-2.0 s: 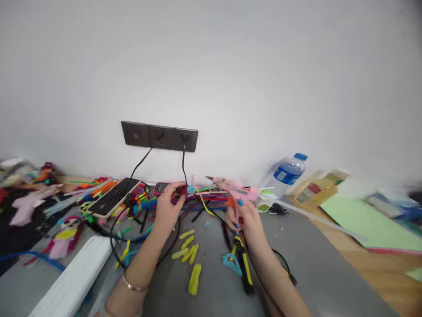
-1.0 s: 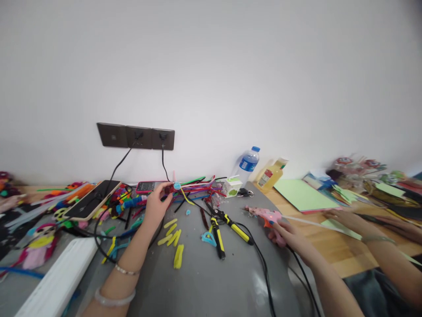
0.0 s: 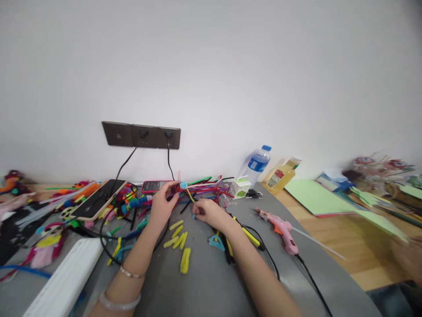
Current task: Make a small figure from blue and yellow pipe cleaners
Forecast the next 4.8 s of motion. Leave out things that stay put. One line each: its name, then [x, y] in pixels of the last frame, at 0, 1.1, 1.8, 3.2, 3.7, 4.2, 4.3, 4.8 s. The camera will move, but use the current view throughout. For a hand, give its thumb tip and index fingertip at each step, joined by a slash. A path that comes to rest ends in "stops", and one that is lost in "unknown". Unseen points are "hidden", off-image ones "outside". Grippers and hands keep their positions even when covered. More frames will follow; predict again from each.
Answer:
small light blue pipe cleaner piece: [194, 217] [191, 182] [191, 183] hidden hidden hidden hidden hidden
right hand: [200, 216]/[194, 217] [194, 178]/[191, 181] [194, 181]/[191, 183] [197, 179]/[193, 180] stops

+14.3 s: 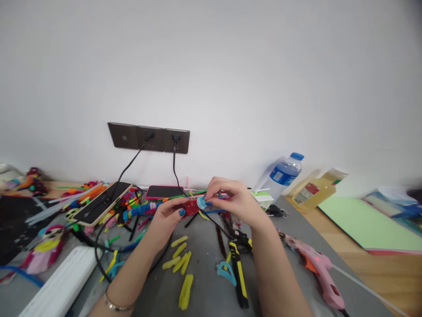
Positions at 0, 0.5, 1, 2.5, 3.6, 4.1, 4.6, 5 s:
right hand: [206, 199]/[206, 202] [207, 199]/[206, 202] [206, 199]/[206, 202] [206, 198]/[207, 201] [212, 190]/[209, 193] [208, 195]/[207, 198] stops

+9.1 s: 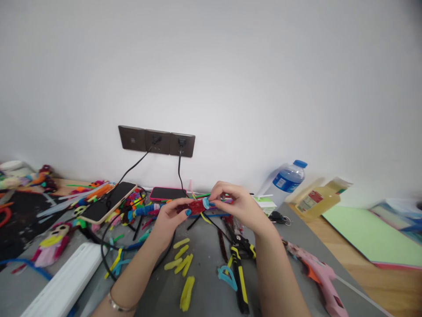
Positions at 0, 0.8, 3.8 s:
red pipe cleaner figure with blue top: [198, 206] [195, 204] [198, 196]
right hand: [211, 200]/[212, 203] [213, 196]/[212, 199] [200, 199]/[200, 192]

